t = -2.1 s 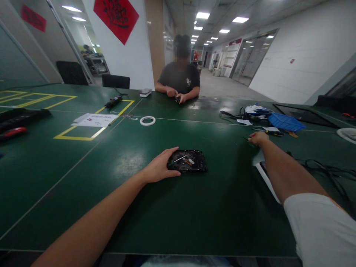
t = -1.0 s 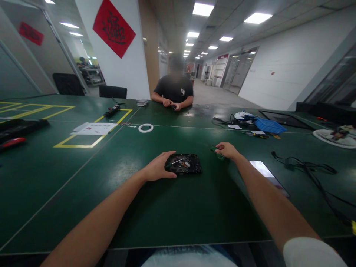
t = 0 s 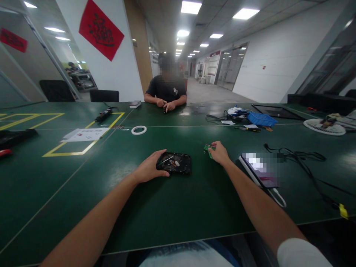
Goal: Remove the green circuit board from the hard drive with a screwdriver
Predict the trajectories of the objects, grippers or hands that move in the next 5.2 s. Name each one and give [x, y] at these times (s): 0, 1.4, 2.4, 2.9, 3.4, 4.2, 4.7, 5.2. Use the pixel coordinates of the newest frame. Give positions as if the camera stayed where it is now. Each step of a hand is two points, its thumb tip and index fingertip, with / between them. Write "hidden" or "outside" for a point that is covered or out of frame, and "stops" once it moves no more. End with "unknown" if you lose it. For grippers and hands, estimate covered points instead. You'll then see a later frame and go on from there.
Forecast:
black hard drive: [174, 163] [168, 156] [170, 158] [173, 157] stops
green circuit board: [209, 150] [177, 159] [178, 162] [179, 160] [179, 160] [183, 160] [178, 161] [178, 161]
dark-handled screwdriver: [165, 161] [164, 162] [167, 171] [162, 160] [167, 168] [182, 170] [172, 169] [172, 168]
left hand: [168, 174]/[166, 149] [169, 163]/[172, 162] [169, 172]/[179, 164] [168, 161]/[170, 158] [172, 170]/[177, 162] [182, 171]/[183, 164] [173, 171]/[179, 164] [173, 170]/[178, 164]
right hand: [209, 148]/[211, 144] [182, 158]/[188, 150] [187, 155]/[187, 155] [203, 147]/[200, 146] [207, 152]/[204, 151] [206, 152]/[205, 152] [186, 159]/[186, 159] [184, 159]/[183, 161]

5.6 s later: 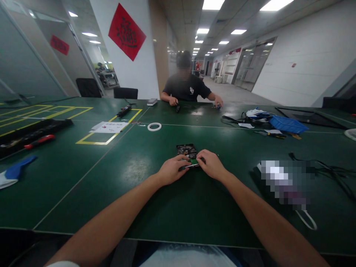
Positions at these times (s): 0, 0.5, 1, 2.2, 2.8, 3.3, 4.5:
dark-handled screwdriver: [185, 168] [184, 168] [184, 168] [182, 163] [220, 144] [213, 149] [210, 147]
left hand: [188, 169]/[192, 165] [187, 169]/[192, 164] [187, 169]/[192, 165] [186, 158]/[192, 155] [188, 169]/[191, 163] stops
right hand: [198, 159]/[197, 161] [200, 159]/[200, 160] [198, 161]/[198, 163] [181, 177]/[181, 166] [216, 145]/[217, 141] [209, 150]/[210, 144] [208, 150]/[213, 140]

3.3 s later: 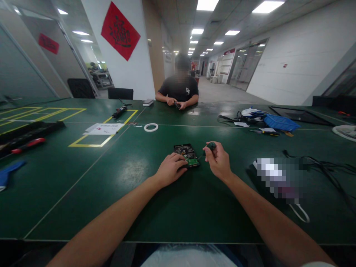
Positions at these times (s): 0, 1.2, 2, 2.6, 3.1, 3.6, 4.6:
dark-handled screwdriver: [210, 148] [207, 146] [207, 146] [207, 146] [207, 146] [207, 146] [203, 144]
right hand: [207, 149]/[207, 143] [206, 149]/[210, 139] [206, 150]/[209, 140] [205, 150]/[211, 140] [206, 149]/[211, 141] [207, 149]/[211, 143] [200, 146]/[204, 138]

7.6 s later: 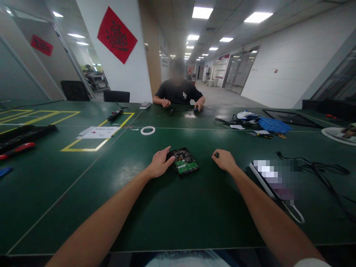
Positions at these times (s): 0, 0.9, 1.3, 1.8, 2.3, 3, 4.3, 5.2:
black hard drive: [184, 161] [185, 166] [187, 167] [188, 169] [188, 169] [187, 166] stops
green circuit board: [187, 167] [191, 170] [193, 170] [196, 170] [195, 170] [194, 167] stops
dark-handled screwdriver: [216, 155] [218, 153] [219, 154] [218, 155] [224, 153] [211, 160] [206, 163] [212, 154]
left hand: [174, 156]/[171, 146] [179, 163]/[179, 154] [187, 181]/[188, 155] [186, 183]/[186, 157] [186, 183]/[190, 161] [187, 179]/[192, 165] stops
right hand: [213, 156]/[214, 155] [217, 154]/[217, 154] [217, 156]/[216, 154] [215, 155]/[216, 155] [223, 156]/[221, 154] [201, 165]/[202, 164] [197, 168]/[199, 165] [212, 142]/[210, 149]

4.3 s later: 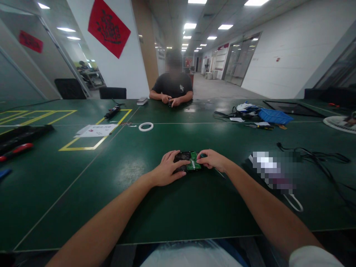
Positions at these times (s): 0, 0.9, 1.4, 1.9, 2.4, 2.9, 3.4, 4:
dark-handled screwdriver: [205, 157] [210, 147] [208, 147] [206, 145] [207, 144] [207, 144] [204, 148] [206, 149]
right hand: [196, 162]/[197, 159] [210, 136]/[208, 143] [210, 138]/[207, 144] [210, 138]/[203, 142] [210, 136]/[203, 140] [212, 136]/[203, 141] [207, 141]/[202, 145] [209, 141]/[205, 143]

